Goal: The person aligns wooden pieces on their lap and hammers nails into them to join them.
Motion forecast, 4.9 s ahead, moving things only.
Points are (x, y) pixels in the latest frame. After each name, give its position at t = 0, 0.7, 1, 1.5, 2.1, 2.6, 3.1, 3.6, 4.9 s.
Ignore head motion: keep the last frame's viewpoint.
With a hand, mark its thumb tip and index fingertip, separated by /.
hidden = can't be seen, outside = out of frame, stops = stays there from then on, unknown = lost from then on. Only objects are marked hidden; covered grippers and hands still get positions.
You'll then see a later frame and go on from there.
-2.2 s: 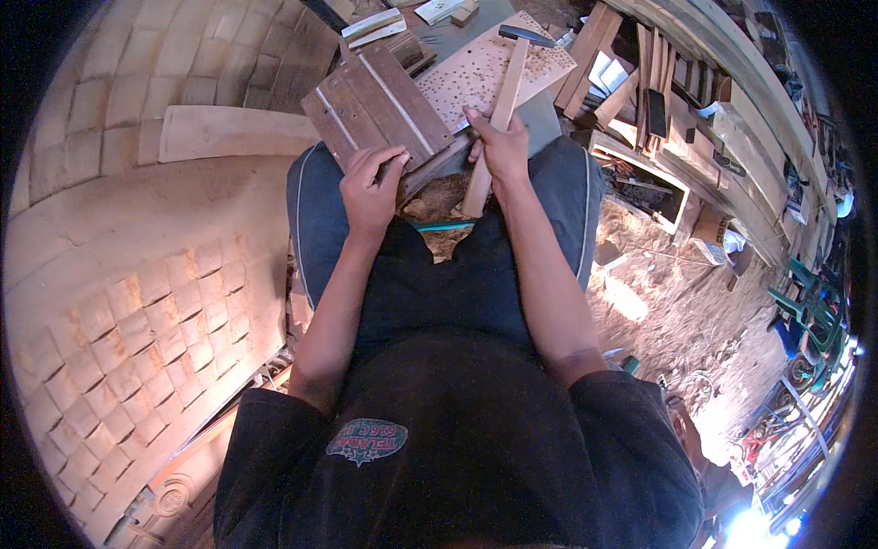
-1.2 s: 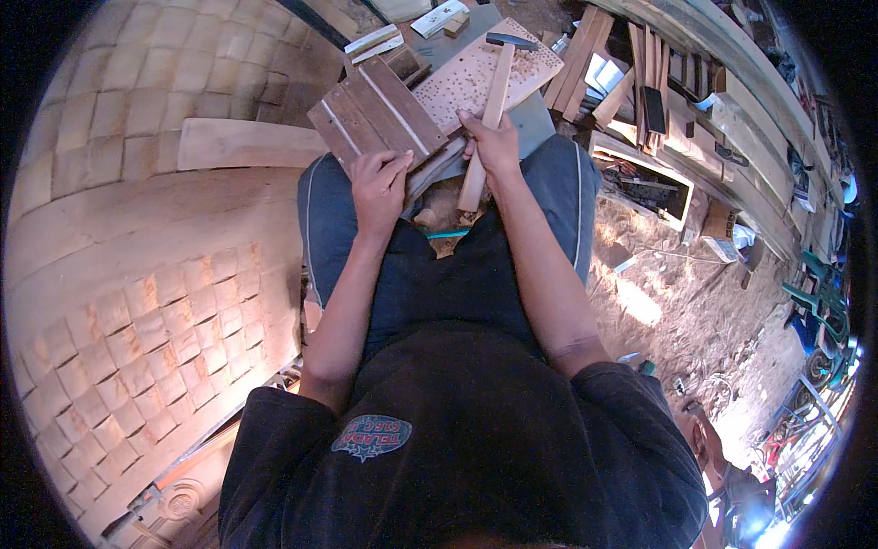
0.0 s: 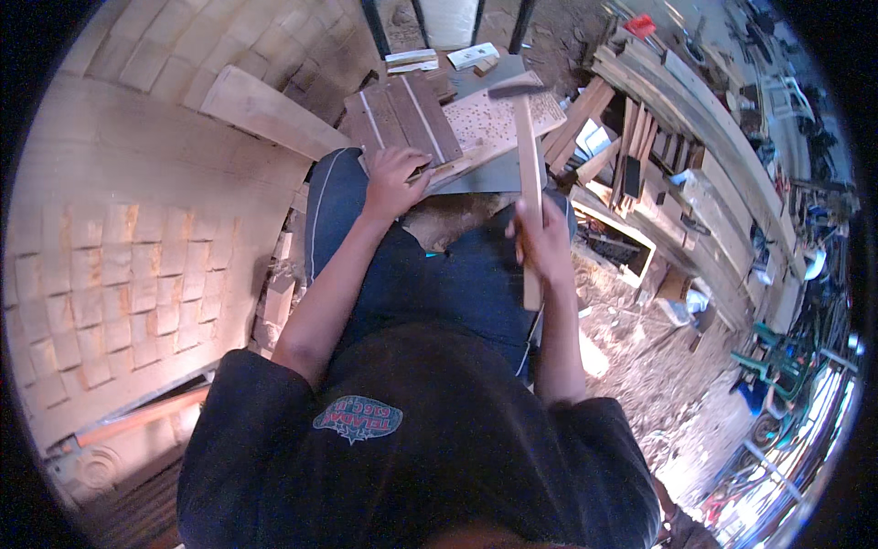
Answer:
wooden-handled hammer: (528, 167) (479, 208) (479, 204) (478, 203) (479, 204) (508, 207) (484, 205) (479, 198) (487, 199)
right hand: (517, 202)/(515, 209) (485, 247)/(501, 252) (484, 244)/(501, 248) (485, 241)/(501, 245) (485, 241)/(500, 245) (503, 246)/(512, 254) (494, 245)/(505, 246) (493, 235)/(505, 236) (494, 234)/(510, 239)

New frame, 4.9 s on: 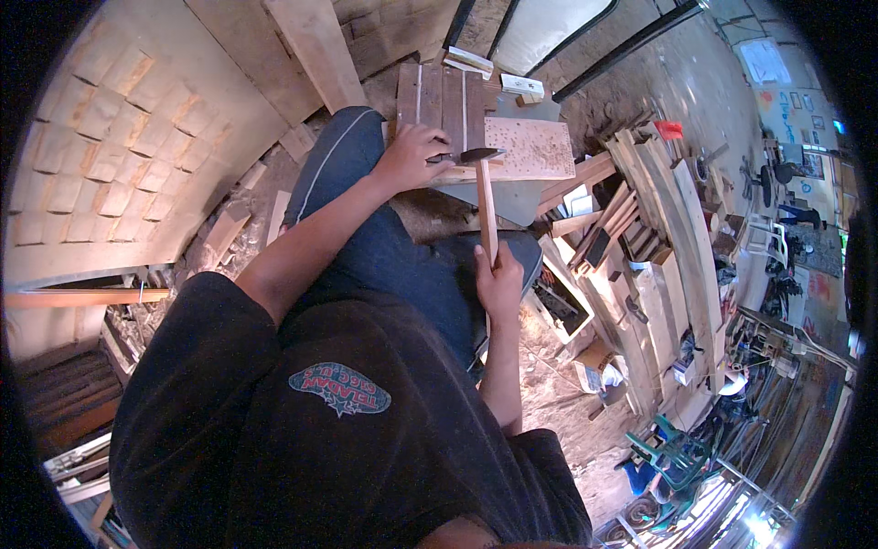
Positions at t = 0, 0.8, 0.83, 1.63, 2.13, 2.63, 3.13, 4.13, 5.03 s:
wooden-handled hammer: (487, 213) (494, 233) (495, 233) (501, 244) (502, 239) (507, 242) (538, 204) (525, 176) (525, 174)
left hand: (448, 165)/(447, 151) (442, 148)/(443, 143) (441, 147)/(442, 142) (441, 131)/(437, 125) (437, 124)/(436, 120) (404, 118)/(406, 113) (407, 126)/(415, 120) (390, 121)/(390, 111) (388, 119)/(388, 109)
right hand: (480, 246)/(491, 256) (481, 264)/(481, 266) (481, 264)/(481, 265) (487, 264)/(481, 267) (484, 265)/(480, 276) (489, 267)/(485, 277) (507, 200)/(510, 200) (488, 185)/(501, 183) (486, 181)/(503, 178)

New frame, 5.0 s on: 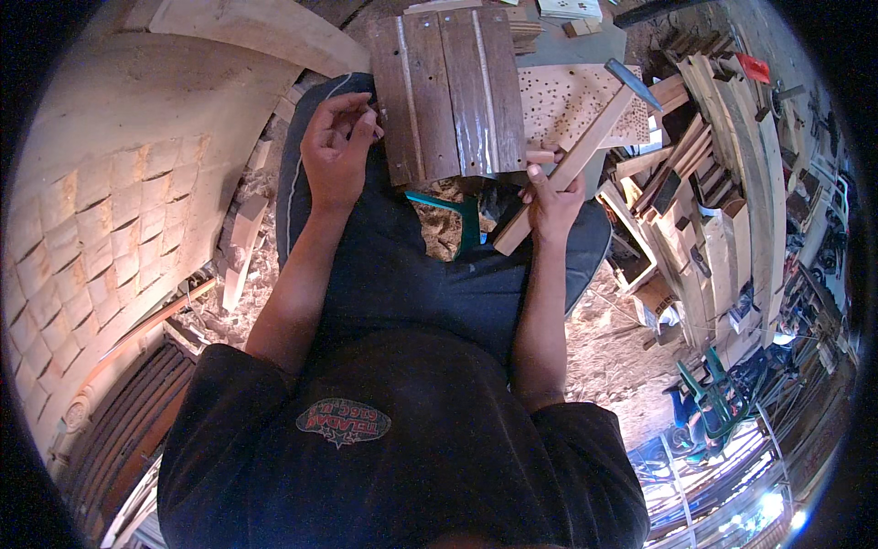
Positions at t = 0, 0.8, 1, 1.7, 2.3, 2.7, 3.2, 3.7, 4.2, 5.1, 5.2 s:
wooden-handled hammer: (583, 150) (587, 159) (599, 167) (554, 257) (533, 240) (538, 245) (537, 243) (537, 246) (528, 265) (505, 250) (507, 248)
small metal nail: (376, 110) (403, 120) (419, 134) (404, 130) (439, 130) (466, 132) (471, 137) stops
left hand: (368, 115)/(365, 98) (399, 130)/(397, 119) (409, 133)/(407, 130) (394, 135)/(388, 109) (433, 134)/(431, 117) (467, 131)/(465, 117) (471, 138)/(468, 126) (472, 142)/(470, 134) (468, 138)/(465, 128) (474, 144)/(467, 133) (474, 144)/(469, 133)
right hand: (528, 164)/(552, 151) (549, 160)/(557, 151) (576, 167)/(564, 158) (536, 266)/(529, 266) (510, 253)/(509, 256) (517, 254)/(516, 260) (515, 252)/(515, 256) (517, 255)/(515, 258) (504, 292)/(506, 295) (492, 286)/(504, 290) (492, 285)/(504, 289)

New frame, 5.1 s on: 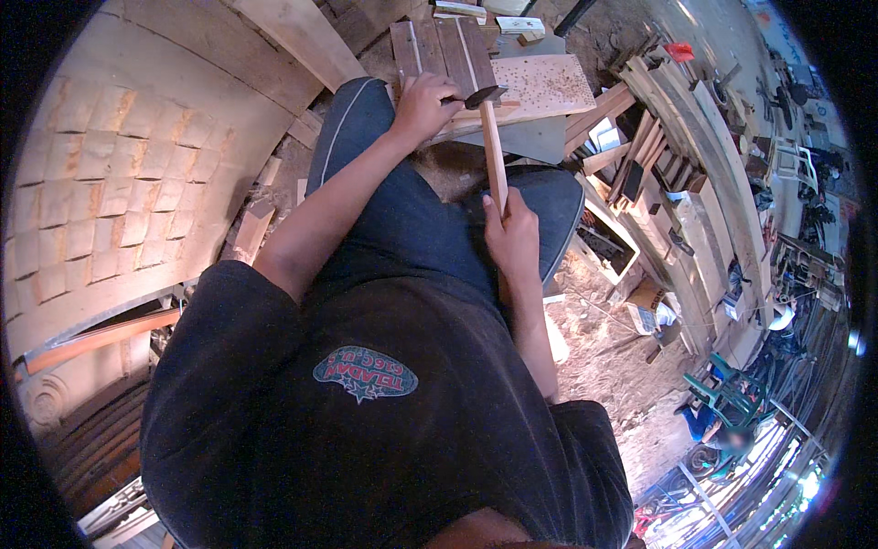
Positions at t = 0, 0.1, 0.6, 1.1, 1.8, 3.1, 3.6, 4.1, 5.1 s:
wooden-handled hammer: (495, 162) (496, 162) (493, 161) (490, 160) (495, 158) (494, 159) (494, 158) (495, 155) (523, 143)
left hand: (462, 105)/(456, 98) (462, 105)/(458, 98) (461, 116)/(459, 101) (459, 111)/(457, 97) (461, 113)/(459, 101) (458, 110)/(454, 100) (457, 110)/(456, 100) (459, 104)/(453, 75) (458, 115)/(457, 81)
right hand: (489, 196)/(500, 204) (489, 196)/(500, 204) (487, 197)/(498, 204) (484, 198)/(496, 205) (484, 197)/(497, 206) (482, 198)/(495, 205) (481, 197)/(496, 205) (487, 193)/(501, 201) (502, 197)/(522, 210)

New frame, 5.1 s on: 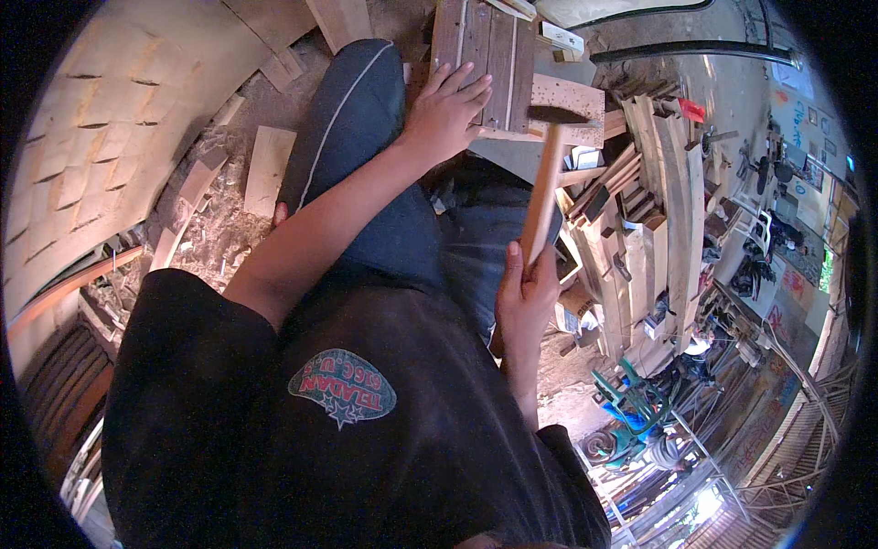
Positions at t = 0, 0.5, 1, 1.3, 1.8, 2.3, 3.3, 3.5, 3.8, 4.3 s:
wooden-handled hammer: (542, 196) (536, 201) (509, 187) (538, 195) (535, 185) (538, 184) (539, 175) (557, 165) (556, 181) (535, 177)
right hand: (505, 245)/(518, 260) (502, 236)/(510, 242) (498, 229)/(506, 237) (525, 236)/(533, 235) (533, 197)/(539, 191) (530, 192)/(535, 195) (539, 205)/(544, 212) (542, 199)/(547, 212) (535, 206)/(539, 214) (533, 205)/(536, 207)

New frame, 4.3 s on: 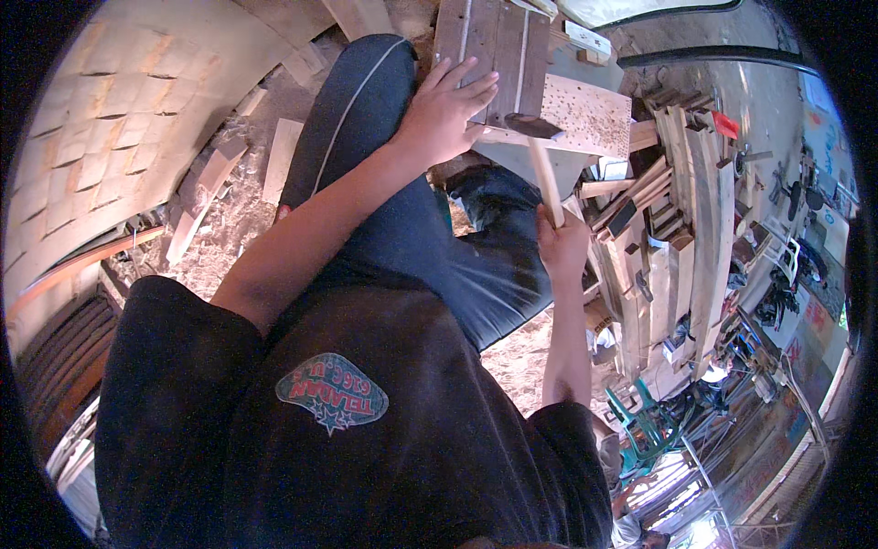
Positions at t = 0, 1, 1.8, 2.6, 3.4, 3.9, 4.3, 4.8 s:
wooden-handled hammer: (546, 181) (550, 181) (533, 176) (551, 187) (557, 201) (546, 173) (546, 190) (551, 176)

